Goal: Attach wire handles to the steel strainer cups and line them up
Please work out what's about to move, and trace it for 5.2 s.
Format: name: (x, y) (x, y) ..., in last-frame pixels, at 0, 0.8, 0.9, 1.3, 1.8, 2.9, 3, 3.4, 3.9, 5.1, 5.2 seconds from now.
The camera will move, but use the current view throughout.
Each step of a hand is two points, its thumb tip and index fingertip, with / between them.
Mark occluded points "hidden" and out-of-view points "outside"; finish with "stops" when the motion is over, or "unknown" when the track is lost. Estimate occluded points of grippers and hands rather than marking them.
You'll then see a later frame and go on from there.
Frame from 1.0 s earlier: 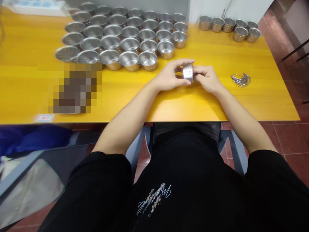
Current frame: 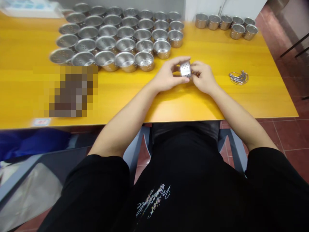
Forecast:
perforated steel strainer cup with handle: (186, 70) (188, 73) (188, 75) (186, 73) (181, 67) (228, 33) (228, 33) (227, 34) (226, 31) stops
left hand: (189, 84)/(190, 60) (188, 86)/(193, 64) (189, 87)/(194, 64) (188, 86)/(191, 63) (186, 80)/(185, 56) (183, 81)/(185, 62) (184, 81)/(186, 63) (185, 82)/(189, 70) (186, 83)/(190, 73) (184, 77)/(189, 72) (182, 74)/(185, 67)
right hand: (184, 75)/(189, 79) (190, 70)/(195, 68) (189, 70)/(194, 69) (189, 80)/(194, 84) (185, 79)/(187, 75) (201, 69)/(205, 58) unknown

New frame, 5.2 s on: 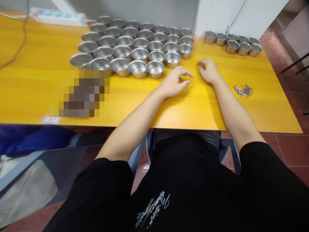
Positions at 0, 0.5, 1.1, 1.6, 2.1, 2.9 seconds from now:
perforated steel strainer cup: (186, 32) (186, 32) (186, 32) (184, 30) (192, 37) (191, 76)
perforated steel strainer cup: (187, 41) (187, 41) (187, 41) (186, 42) (191, 48) (201, 94)
perforated steel strainer cup: (185, 51) (185, 51) (185, 51) (189, 53) (195, 61) (214, 104)
left hand: (189, 83)/(193, 78) (187, 80)/(186, 68) (189, 86)/(191, 85) (190, 89)/(192, 89) (190, 88)/(192, 88) (190, 74)/(194, 73)
right hand: (197, 66)/(196, 63) (196, 66)/(196, 62) (188, 49)/(189, 27) (188, 52)/(183, 31) (189, 61)/(187, 48) (207, 100)/(186, 88)

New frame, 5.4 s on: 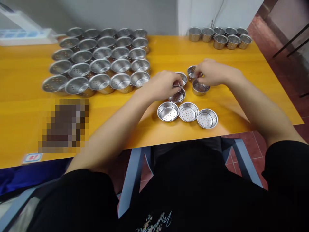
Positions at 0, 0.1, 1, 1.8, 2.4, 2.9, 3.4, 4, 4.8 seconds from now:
perforated steel strainer cup: (207, 119) (207, 119) (208, 108) stops
curved wire handle: hidden hidden hidden hidden (241, 89) (240, 88) (260, 79) (236, 81) (244, 67)
left hand: (177, 89)/(181, 87) (179, 90)/(182, 87) (184, 102)/(187, 79) (173, 122)/(165, 95) (179, 124)/(166, 97) (180, 124)/(167, 96) (179, 124)/(166, 95) (181, 125)/(166, 95) (177, 123)/(165, 96)

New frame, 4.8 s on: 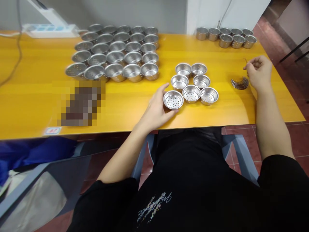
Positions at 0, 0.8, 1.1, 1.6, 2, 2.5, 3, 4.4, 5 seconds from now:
perforated steel strainer cup: (173, 101) (181, 109) (181, 109) (180, 108) (179, 108) (179, 108) (180, 108) (182, 110) (182, 112)
curved wire handle: (246, 64) (198, 97) (194, 102) (194, 104) (192, 108) (190, 108) stops
left hand: (179, 111)/(169, 86) (186, 122)/(184, 101) (186, 123)/(183, 100) (182, 117)/(183, 99) (183, 118)/(185, 99) (181, 122)/(185, 99) (182, 123)/(185, 100) (184, 124)/(187, 102) (192, 129)/(191, 102)
right hand: (247, 65)/(247, 63) (200, 93)/(201, 96) (196, 99)/(195, 103) (197, 103)/(197, 114) (194, 108)/(198, 119) (191, 112)/(196, 121) (189, 113)/(197, 121) (187, 113)/(198, 119) (186, 114)/(198, 119)

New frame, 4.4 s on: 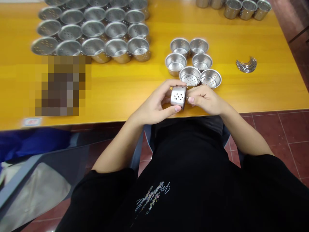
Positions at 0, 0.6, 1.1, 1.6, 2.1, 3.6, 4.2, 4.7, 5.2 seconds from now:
left hand: (182, 113)/(185, 87) (191, 119)/(190, 87) (190, 113)/(186, 87) (190, 116)/(187, 88) (191, 114)/(187, 88) stops

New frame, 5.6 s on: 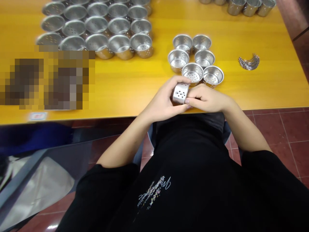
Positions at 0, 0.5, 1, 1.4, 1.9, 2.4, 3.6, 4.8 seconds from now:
perforated steel strainer cup: (181, 93) (180, 92) (180, 92) (179, 90) (176, 87) (176, 85) hidden (172, 85)
curved wire handle: hidden hidden hidden hidden (183, 90) (190, 81) (184, 88) (182, 91)
left hand: (194, 108)/(190, 83) (193, 107)/(190, 82) (192, 110)/(190, 81) (192, 109)/(189, 80) (185, 106)/(184, 75) (186, 106)/(181, 74) unknown
right hand: (184, 102)/(195, 106) (184, 101)/(190, 105) (184, 99)/(187, 104) (185, 97)/(189, 102) (183, 92)/(181, 94) (189, 84)/(188, 84) (189, 87)/(183, 90) (186, 94)/(179, 94)

